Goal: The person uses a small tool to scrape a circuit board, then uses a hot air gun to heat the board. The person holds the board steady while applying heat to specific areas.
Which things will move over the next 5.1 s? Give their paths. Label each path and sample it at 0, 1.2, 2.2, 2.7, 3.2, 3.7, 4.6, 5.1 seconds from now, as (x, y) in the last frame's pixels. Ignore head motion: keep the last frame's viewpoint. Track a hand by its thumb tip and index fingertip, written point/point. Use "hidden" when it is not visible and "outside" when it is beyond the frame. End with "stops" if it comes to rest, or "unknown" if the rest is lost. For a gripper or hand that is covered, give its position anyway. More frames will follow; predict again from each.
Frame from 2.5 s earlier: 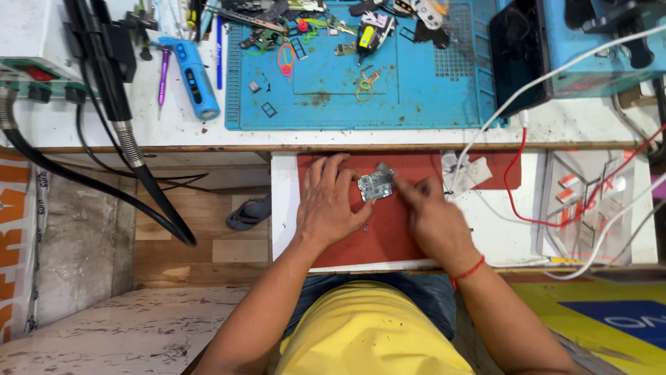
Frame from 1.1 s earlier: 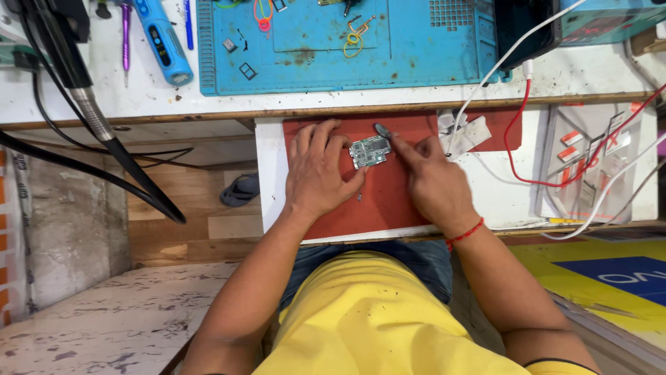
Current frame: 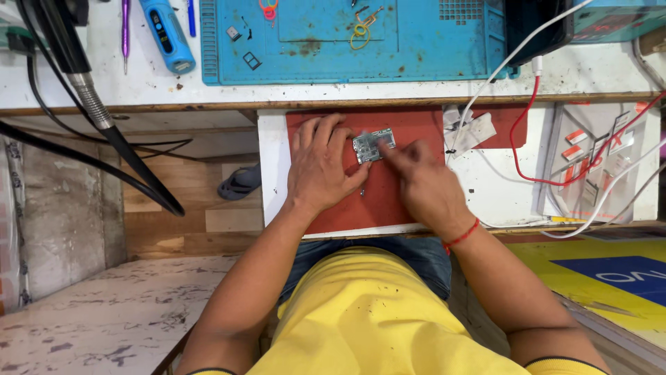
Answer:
small cleaning brush: (388, 151) (374, 162) (387, 154) (383, 154) (390, 137) (390, 139) (372, 163) (392, 146)
right hand: (406, 171)/(380, 143) (397, 185)/(374, 151) (413, 179)/(390, 150) (412, 188)/(383, 151) (417, 171)/(394, 141) (411, 175)/(393, 138) (399, 185)/(373, 154) (415, 172)/(391, 146)

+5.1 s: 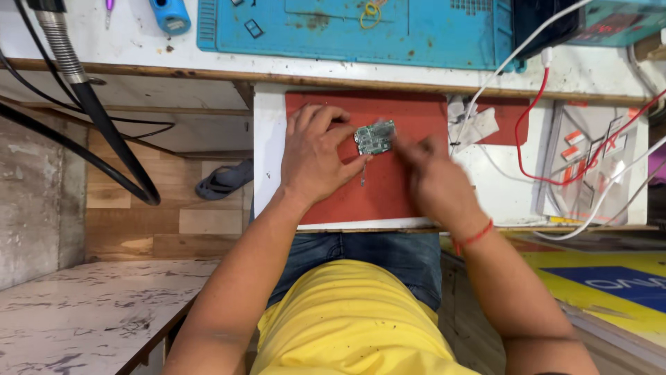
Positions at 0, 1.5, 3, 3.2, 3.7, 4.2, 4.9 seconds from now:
small cleaning brush: (393, 138) (384, 153) (391, 119) (392, 124) (396, 124) (394, 119) (398, 127)
right hand: (415, 166)/(392, 138) (415, 178)/(385, 144) (413, 154)/(394, 122) (416, 157)/(396, 129) (417, 163)/(399, 130) (414, 161)/(396, 123) (418, 166)/(402, 132)

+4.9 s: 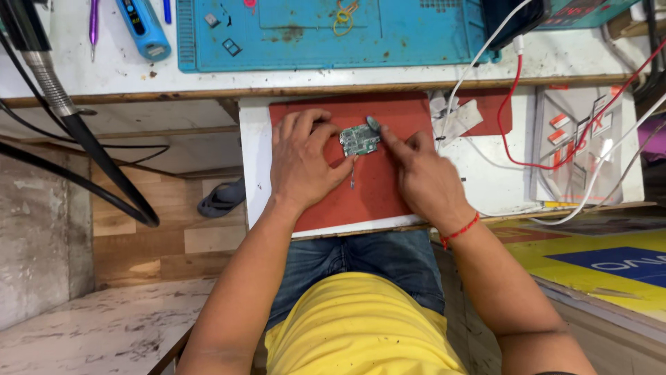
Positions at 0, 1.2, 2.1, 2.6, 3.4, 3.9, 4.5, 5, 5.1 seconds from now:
small cleaning brush: (380, 129) (371, 126) (363, 148) (357, 128) (374, 131) (382, 125) (366, 150) (365, 151) (378, 140)
right hand: (404, 165)/(384, 134) (396, 156)/(376, 130) (388, 169)/(363, 144) (390, 160)/(365, 133) (402, 163)/(379, 132) (404, 161)/(386, 127) (400, 176)/(372, 146) (402, 176)/(371, 145) (405, 166)/(381, 135)

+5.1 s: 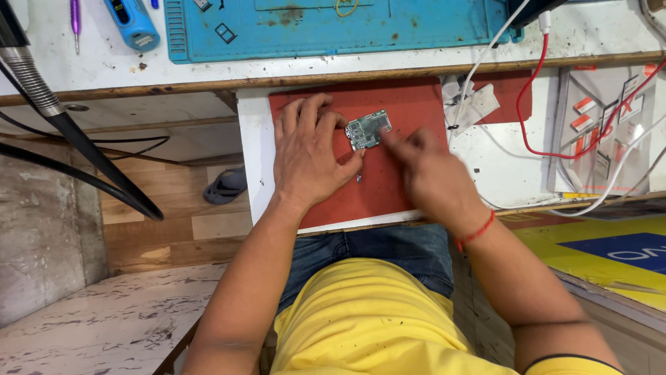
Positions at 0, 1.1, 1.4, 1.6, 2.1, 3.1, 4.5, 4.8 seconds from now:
small cleaning brush: (382, 132) (372, 138) (377, 141) (377, 130) (374, 130) (379, 155) (383, 113) (383, 114)
right hand: (411, 160)/(385, 128) (404, 165)/(377, 132) (408, 171)/(382, 134) (407, 167)/(380, 129) (410, 160)/(377, 127) (408, 174)/(378, 143) (404, 145)/(389, 117) (398, 146)/(388, 117)

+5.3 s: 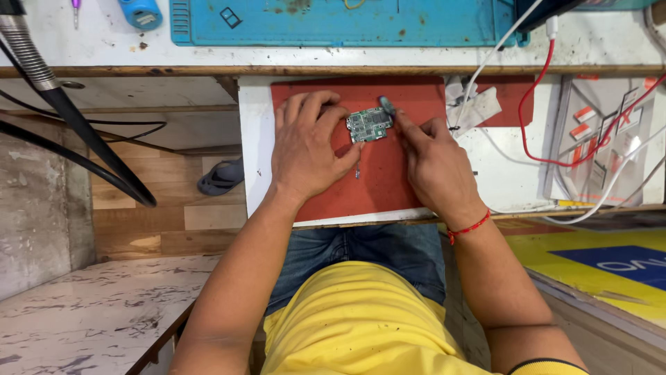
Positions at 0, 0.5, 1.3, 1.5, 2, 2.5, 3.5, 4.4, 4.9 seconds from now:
small cleaning brush: (393, 112) (393, 113) (357, 123) (396, 111) (386, 115) (394, 136) (398, 133) (360, 147) (370, 147)
small green circuit board: (368, 124) (371, 124) (371, 122) (374, 124) (374, 124) (374, 144) (376, 149) (371, 134) (369, 134)
left hand: (359, 149)/(346, 118) (360, 146)/(348, 116) (360, 149)/(346, 108) (364, 146)/(348, 112) (363, 149)/(353, 117) (365, 168)/(352, 132) (363, 171)/(350, 137) (357, 159)/(345, 125) (355, 161)/(342, 127)
right hand: (407, 147)/(397, 119) (412, 150)/(399, 118) (394, 154)/(366, 121) (413, 144)/(400, 113) (409, 150)/(390, 116) (410, 166)/(396, 135) (414, 172)/(396, 142) (394, 166)/(368, 138) (398, 171)/(374, 141)

